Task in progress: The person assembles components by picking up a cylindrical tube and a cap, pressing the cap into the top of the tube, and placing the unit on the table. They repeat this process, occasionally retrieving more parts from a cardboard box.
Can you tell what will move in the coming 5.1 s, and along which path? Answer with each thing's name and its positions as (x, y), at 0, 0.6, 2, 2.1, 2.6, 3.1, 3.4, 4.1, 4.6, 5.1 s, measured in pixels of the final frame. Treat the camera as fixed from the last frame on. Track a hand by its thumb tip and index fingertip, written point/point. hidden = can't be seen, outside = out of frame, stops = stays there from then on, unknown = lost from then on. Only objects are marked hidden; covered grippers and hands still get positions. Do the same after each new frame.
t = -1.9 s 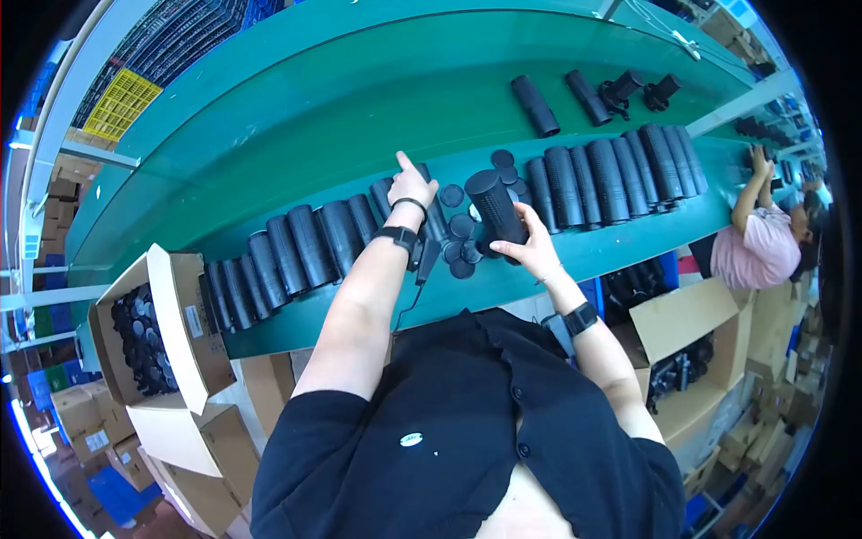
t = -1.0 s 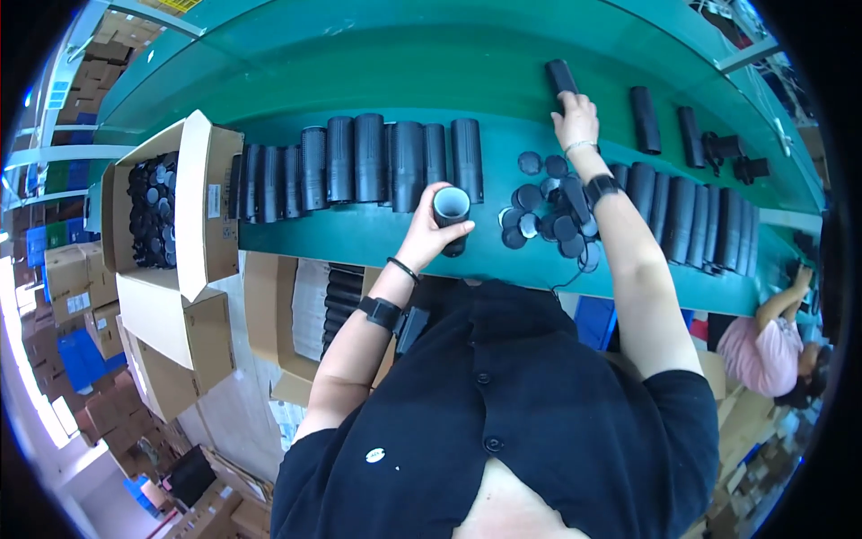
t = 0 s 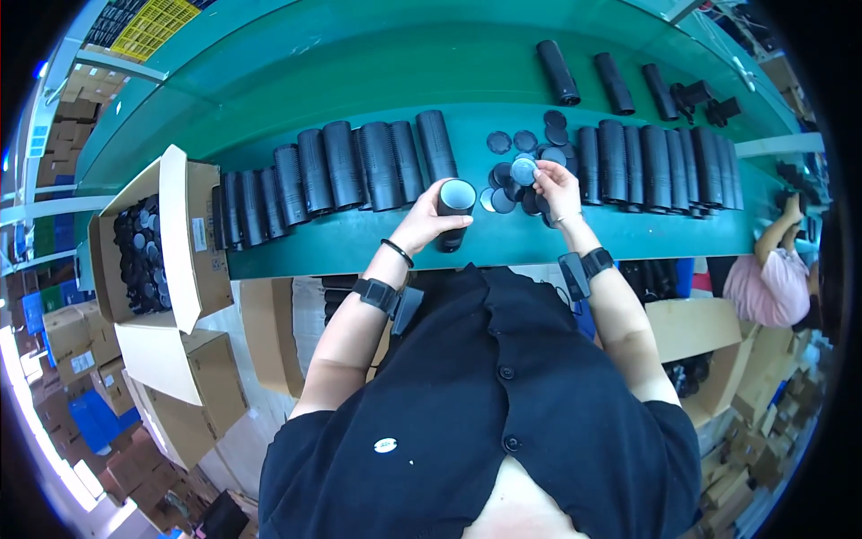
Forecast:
black ribbed tube: (558, 71) (558, 71) (558, 71) (558, 71) (558, 71) (558, 71) (558, 71) (605, 61) (597, 52) (616, 73)
black ribbed tube: (454, 216) (479, 238) (457, 220) (460, 218) (467, 201) (503, 164) (551, 101) (574, 49) stops
black ribbed tube: (435, 144) (435, 144) (435, 144) (435, 144) (435, 144) (435, 144) (439, 166) (437, 196) stops
round black cap: (524, 171) (500, 212) (487, 212) (488, 211) (475, 219) (479, 150) (518, 90) hidden hidden hidden
left hand: (471, 221)/(465, 183) (487, 251)/(498, 207) (501, 223)/(493, 197) (497, 222)/(492, 198) (492, 237)/(482, 188) (467, 143)/(480, 138) (448, 130)/(421, 101) (455, 206)/(438, 169) (451, 202)/(428, 171) (452, 201)/(437, 167)
right hand: (534, 171)/(534, 164) (516, 210)/(493, 190) (499, 229)/(489, 197) (495, 228)/(485, 195) (480, 221)/(468, 203) (488, 237)/(487, 188) (531, 154)/(547, 129) (567, 79)/(581, 59) (576, 65)/(574, 50) (504, 136)/(505, 132)

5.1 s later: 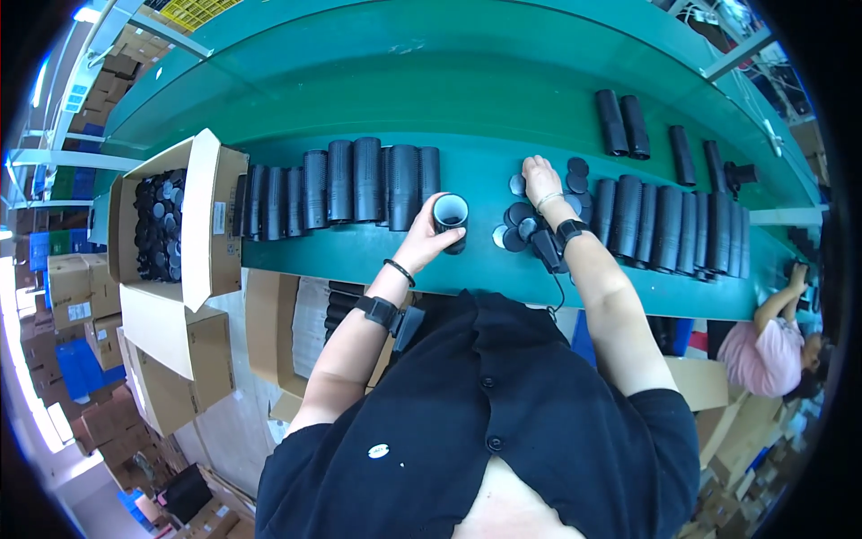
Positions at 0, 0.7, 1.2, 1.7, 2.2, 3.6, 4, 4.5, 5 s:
black ribbed tube: (451, 224) (476, 250) (483, 263) (478, 228) (489, 239) (477, 237) (473, 232) (476, 226) (481, 233)
round black cap: (539, 175) (514, 222) (514, 238) (527, 229) (496, 235) (478, 233) (473, 228) (477, 217) (485, 215)
left hand: (465, 232)/(456, 198) (489, 267)/(499, 226) (489, 272)/(504, 235) (495, 247)/(488, 209) (500, 257)/(497, 215) (496, 250)/(490, 208) (488, 245)/(482, 199) (485, 234)/(483, 197) (476, 224)/(479, 189)
right hand: (526, 174)/(528, 170) (530, 208)/(524, 201) (521, 261)/(510, 209) (540, 237)/(528, 200) (506, 255)/(496, 214) (491, 231)/(482, 219) (480, 221)/(471, 213) (488, 214)/(476, 205) (486, 206)/(475, 197)

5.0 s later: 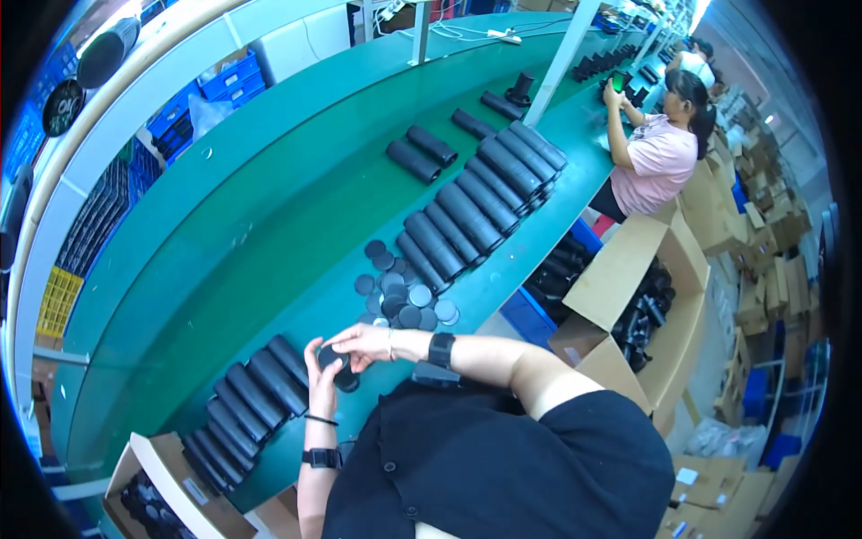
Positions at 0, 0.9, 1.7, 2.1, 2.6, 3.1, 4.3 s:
black ribbed tube: (341, 371) (312, 259) (325, 240) stops
black ribbed tube: (277, 381) (282, 381) (290, 393) (339, 375) (343, 379) (345, 379) (332, 380)
round black cap: (331, 358) (295, 248) hidden hidden hidden hidden hidden
left hand: (339, 364)/(321, 338) (275, 348)/(251, 337) (280, 378)/(241, 350) (357, 378)/(326, 353) (356, 380)/(336, 378) (362, 383)/(344, 380) (341, 371)/(318, 354)
right hand: (334, 346)/(325, 346) (319, 298)/(327, 263) (344, 288)/(335, 286) (375, 337)/(360, 319) (359, 373)/(349, 368) (359, 377)/(352, 373) (373, 306)/(372, 305)

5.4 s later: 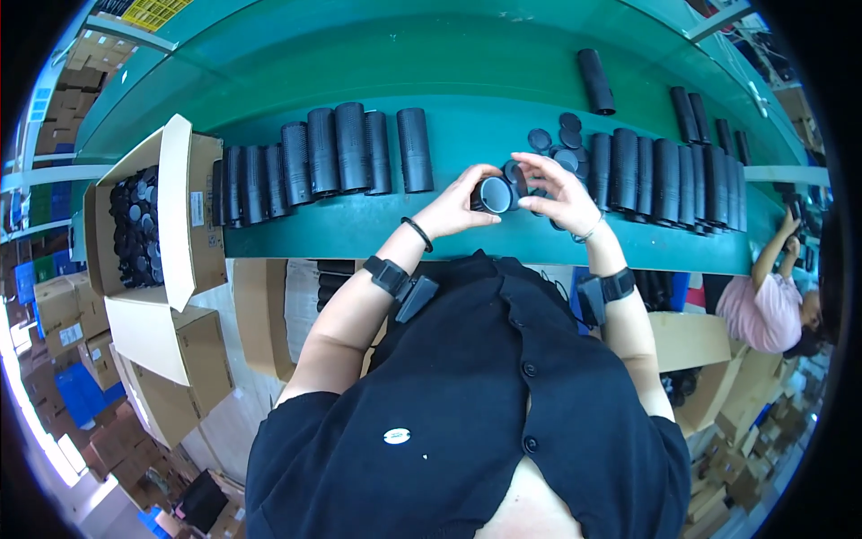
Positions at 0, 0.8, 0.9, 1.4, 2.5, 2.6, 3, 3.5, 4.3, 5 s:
black ribbed tube: (488, 197) (482, 200) (482, 200) (481, 207) (517, 103) (542, 80) (571, 61) (610, 77) stops
black ribbed tube: (415, 150) (415, 150) (415, 150) (415, 150) (418, 148) (416, 151) (443, 165) (453, 177) (439, 173) (461, 185)
round black cap: (515, 178) (497, 195) (498, 195) (490, 207) (504, 80) (535, 57) hidden hidden hidden hidden
round black cap: hidden hidden hidden hidden hidden hidden hidden hidden (510, 198) (539, 168)
left hand: (499, 222)/(501, 176) (510, 214)/(500, 177) (509, 211)/(501, 177) (498, 212)/(493, 178) (435, 129)/(409, 107) (430, 135)/(399, 99) (460, 166)/(445, 132) (464, 189)/(452, 165) (451, 180)/(437, 142) (480, 206)/(470, 165)
right hand: (523, 204)/(515, 164) (510, 212)/(501, 178) (510, 212)/(500, 178) (496, 210)/(491, 181) (517, 140)/(535, 122) (537, 110)/(556, 97) (561, 89)/(576, 65) (475, 180)/(472, 172) (521, 214)/(506, 185) (569, 167)/(528, 144)

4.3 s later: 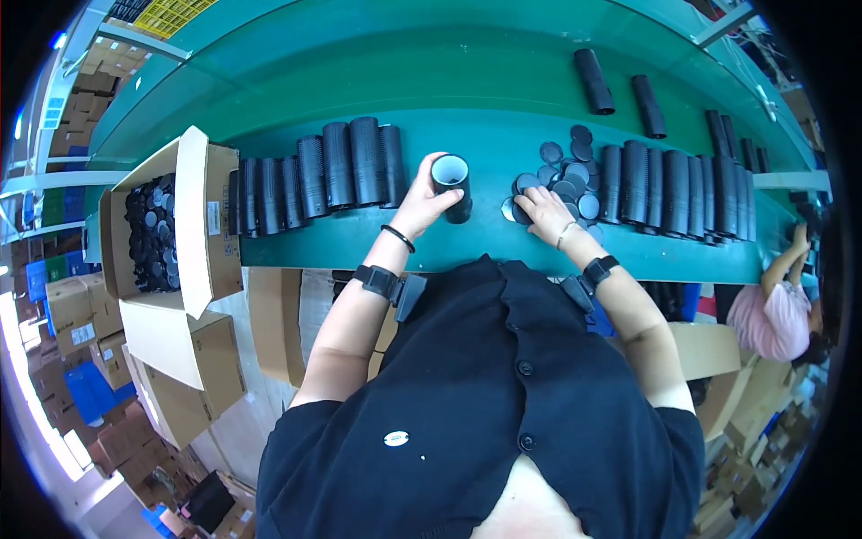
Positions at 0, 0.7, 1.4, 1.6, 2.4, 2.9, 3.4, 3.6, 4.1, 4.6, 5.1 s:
black ribbed tube: (453, 189) (476, 201) (500, 233) (494, 233) (493, 216) (490, 218) (489, 213) (488, 211) (486, 211) (485, 206) (517, 135)
round black cap: (523, 212) (550, 184) (531, 187) (528, 198) (508, 210) (507, 211) (505, 207) (503, 204) (497, 209) (492, 200) (499, 101)
left hand: (464, 195)/(451, 157) (493, 221)/(483, 181) (509, 250)/(521, 203) (505, 255)/(517, 211) (510, 234)/(508, 190) (513, 236)/(510, 191) (516, 223)/(509, 190) (516, 221)/(509, 190) (507, 226)/(500, 181) (504, 215)/(493, 175) (426, 137)/(401, 115)
right hand: (533, 227)/(519, 199) (579, 183)/(540, 160) (547, 204)/(541, 156) (559, 185)/(525, 171) (514, 233)/(505, 193) (518, 232)/(504, 195) (518, 221)/(501, 192) (515, 222)/(499, 193) (503, 207)/(490, 193) (503, 197)/(491, 187) (523, 173)/(535, 149)

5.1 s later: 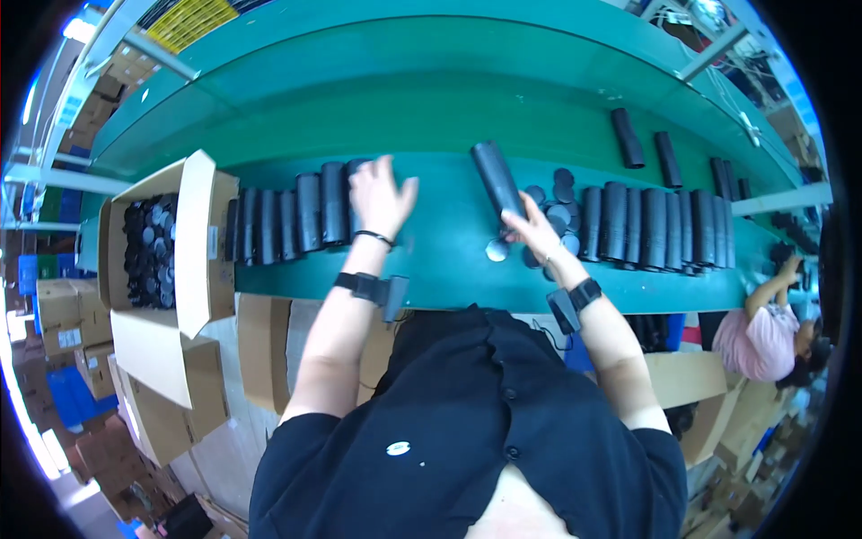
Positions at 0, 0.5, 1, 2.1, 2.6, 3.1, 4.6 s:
black ribbed tube: (498, 182) (558, 122) (560, 149) stops
black ribbed tube: (361, 197) (392, 207) (444, 236) (434, 243) (435, 250) (436, 249) (470, 252)
round black cap: hidden hidden hidden (502, 235) (507, 222) (493, 223) (484, 250)
left hand: (414, 182)/(392, 159) (407, 213)/(378, 159) (463, 245)/(440, 208) (452, 244)/(436, 212) (450, 251)/(439, 218) (452, 252)/(441, 216) (487, 271)/(481, 231)
right hand: (504, 216)/(516, 192) (555, 149)/(575, 125) (465, 245)/(454, 222) (507, 248)/(502, 231) (512, 225)/(503, 211) (494, 228)/(490, 226) (495, 270)/(483, 233)

